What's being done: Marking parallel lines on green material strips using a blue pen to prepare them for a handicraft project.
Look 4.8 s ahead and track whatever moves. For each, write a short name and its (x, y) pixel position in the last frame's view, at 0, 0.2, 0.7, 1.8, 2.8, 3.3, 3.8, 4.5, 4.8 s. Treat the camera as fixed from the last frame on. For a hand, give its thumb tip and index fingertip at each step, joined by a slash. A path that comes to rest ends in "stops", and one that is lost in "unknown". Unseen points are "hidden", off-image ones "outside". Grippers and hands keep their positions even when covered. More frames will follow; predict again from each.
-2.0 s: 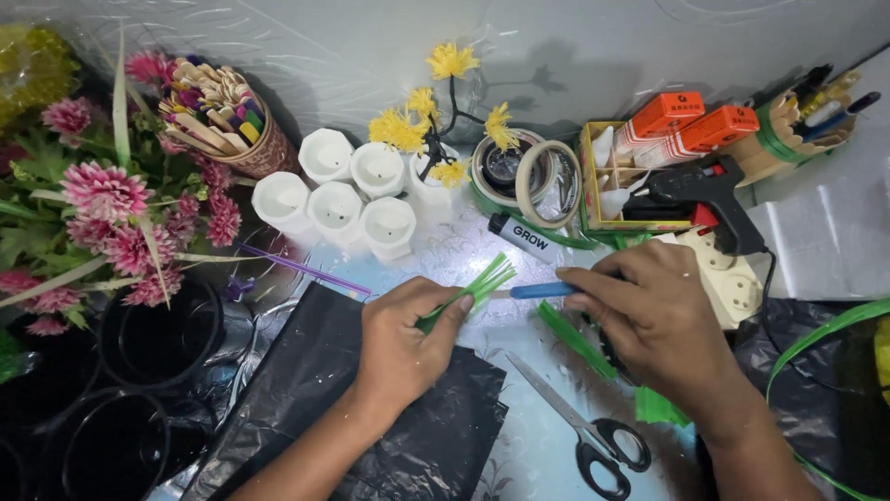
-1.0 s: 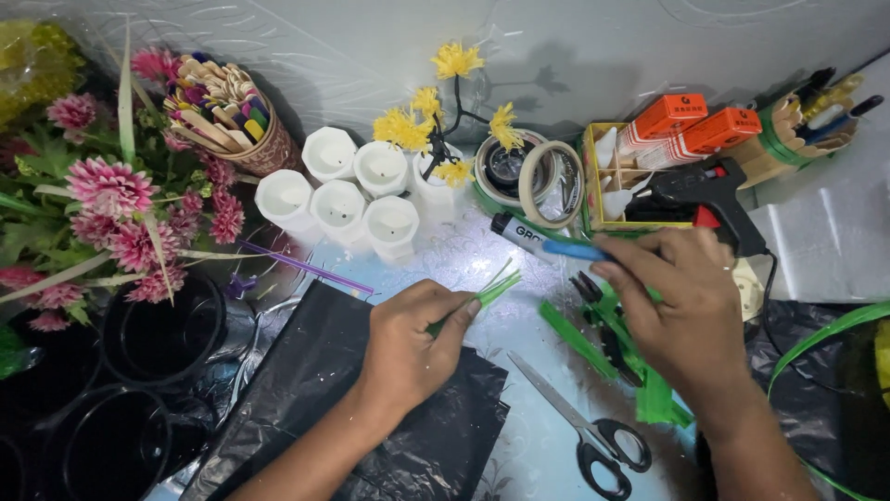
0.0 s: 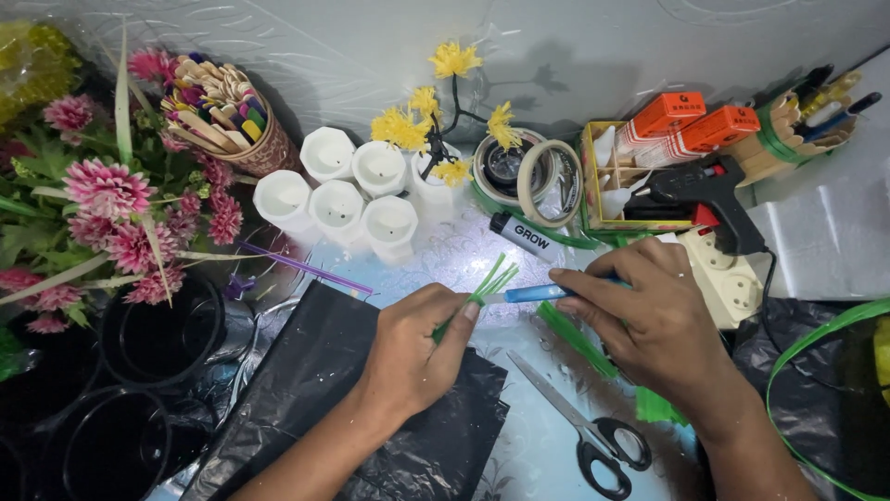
blue utility knife: (551, 291) (550, 293) (556, 282) (552, 297) (588, 257) (552, 300) stops
left hand: (471, 308)/(480, 316) (473, 309)/(478, 319) (480, 318)/(477, 334) (477, 317)/(472, 340) (478, 319)/(474, 340) (477, 317)/(471, 338) (481, 320)/(475, 337) (483, 323)/(476, 335) (481, 321)/(494, 304)
right hand: (561, 305)/(549, 275) (558, 304)/(548, 277) (562, 295)/(554, 265) (559, 308)/(549, 277) (598, 271)/(599, 240) (562, 312)/(553, 280) (562, 308)/(549, 278) (564, 311)/(555, 283) (568, 311)/(559, 283)

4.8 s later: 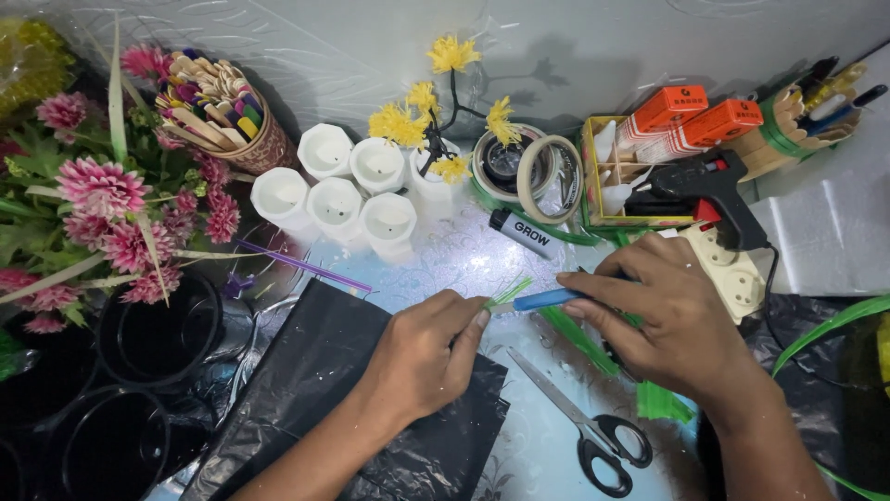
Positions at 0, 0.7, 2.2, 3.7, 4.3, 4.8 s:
frayed green plastic strip: (492, 302) (470, 299) (473, 303) stops
left hand: (481, 319)/(494, 301) (469, 301)/(470, 284) (468, 298)/(472, 293) (470, 300)/(476, 293) stops
right hand: (569, 308)/(559, 280) (564, 298)/(557, 267) (555, 300)/(549, 272) stops

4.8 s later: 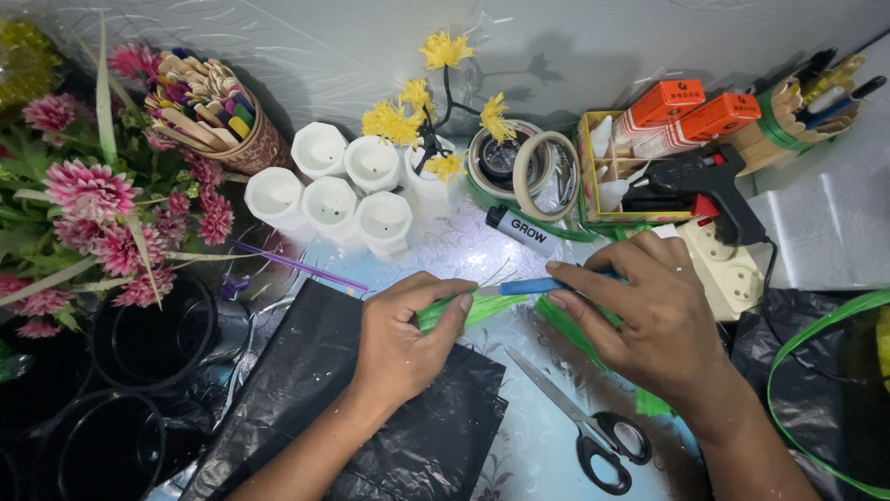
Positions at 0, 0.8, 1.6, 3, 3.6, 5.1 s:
blue utility knife: (548, 284) (549, 280) (549, 282) (549, 281) (542, 278) (570, 269)
left hand: (467, 299)/(476, 287) (465, 297)/(471, 285) (465, 295)/(473, 282) (469, 299)/(477, 281) (468, 297)/(472, 285) (458, 293)/(452, 262)
right hand: (552, 294)/(548, 269) (553, 291)/(551, 266) (554, 295)/(549, 268) (552, 291)/(551, 266) (541, 288)/(547, 261) (584, 282)/(577, 257)

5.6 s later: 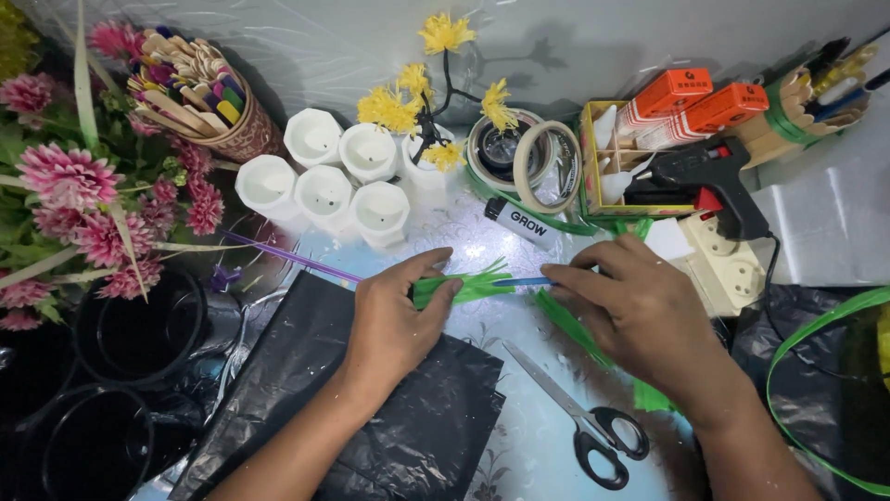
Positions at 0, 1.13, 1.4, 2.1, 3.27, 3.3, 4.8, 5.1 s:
blue utility knife: (544, 281) (539, 278) (572, 248) (540, 287) (527, 292) (528, 291) (537, 291) (537, 291)
frayed green plastic strip: (464, 287) (439, 276) (453, 280) (470, 289) (462, 290) (461, 290) (473, 288) (464, 288)
left hand: (457, 283)/(448, 249) (431, 278)/(424, 241) (444, 278)/(439, 247) (465, 286)/(458, 256) (454, 289)/(453, 258) (453, 288)/(452, 258) (466, 287)/(459, 255) (457, 286)/(453, 252)
right hand: (552, 291)/(542, 267) (551, 286)/(540, 268) (588, 259)/(582, 240) (548, 295)/(543, 274) (537, 299)/(532, 285) (538, 300)/(532, 285) (546, 296)/(542, 279) (545, 299)/(542, 282)

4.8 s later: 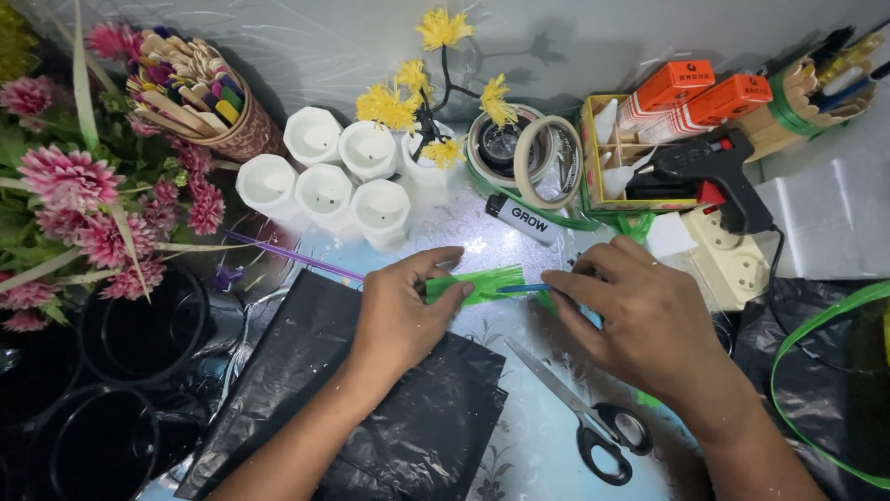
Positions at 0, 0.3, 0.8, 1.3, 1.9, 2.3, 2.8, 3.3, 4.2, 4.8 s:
blue utility knife: (538, 288) (538, 287) (556, 273) (543, 286) (540, 288) (552, 274) (559, 282) (546, 292) stops
frayed green plastic strip: (474, 285) (465, 285) (445, 271) (474, 283) (460, 285) (449, 273) (477, 285) stops
left hand: (467, 285)/(460, 252) (458, 284)/(454, 250) (435, 270)/(427, 234) (466, 281)/(458, 251) (453, 282)/(449, 249) (442, 274)/(434, 239) (470, 283)/(463, 252) stops
right hand: (547, 293)/(543, 276) (546, 295)/(543, 279) (560, 277)/(560, 265) (549, 292)/(545, 278) (546, 293)/(544, 279) (559, 278)/(557, 269) (567, 285)/(564, 273) (555, 297)/(551, 284) (560, 296)/(556, 276) (558, 295)/(556, 278)

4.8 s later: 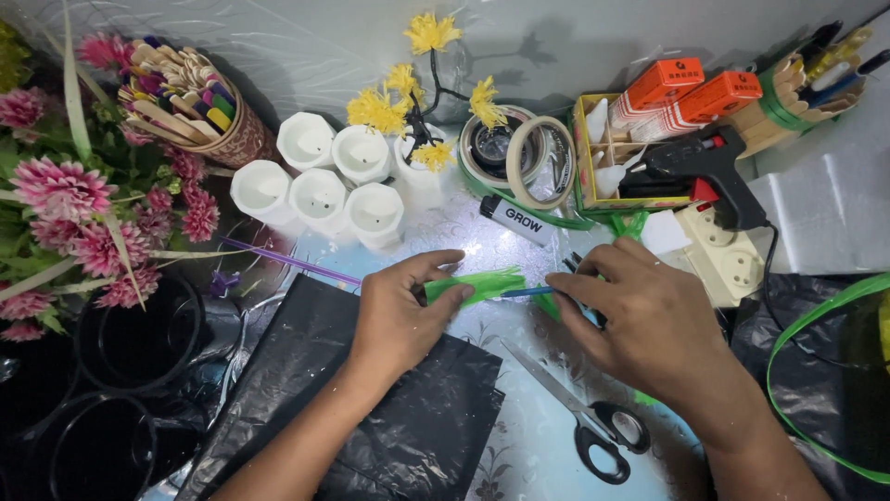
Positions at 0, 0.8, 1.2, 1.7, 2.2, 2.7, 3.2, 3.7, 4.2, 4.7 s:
blue utility knife: (544, 289) (539, 292) (539, 292) (541, 293) (565, 292) (569, 287) (562, 270) (644, 247) (605, 256) (591, 262)
frayed green plastic strip: (474, 285) (450, 289) (451, 285) (443, 288) (450, 270) (486, 300) (489, 301) (489, 298) (485, 293) (492, 300)
left hand: (468, 288)/(461, 256) (442, 294)/(437, 258) (444, 301)/(439, 258) (435, 302)/(437, 261) (441, 286)/(440, 250) (488, 312)/(487, 277) (469, 288)/(470, 295) (481, 304)/(467, 288) (476, 319)/(470, 283) (472, 302)/(472, 281)
right hand: (550, 295)/(548, 278) (545, 299)/(544, 280) (545, 299)/(543, 281) (549, 300)/(544, 282) (577, 295)/(565, 283) (582, 287)/(568, 276) (597, 272)/(569, 257) (614, 235)/(613, 247) (576, 244)/(556, 264) (552, 252)/(539, 273)

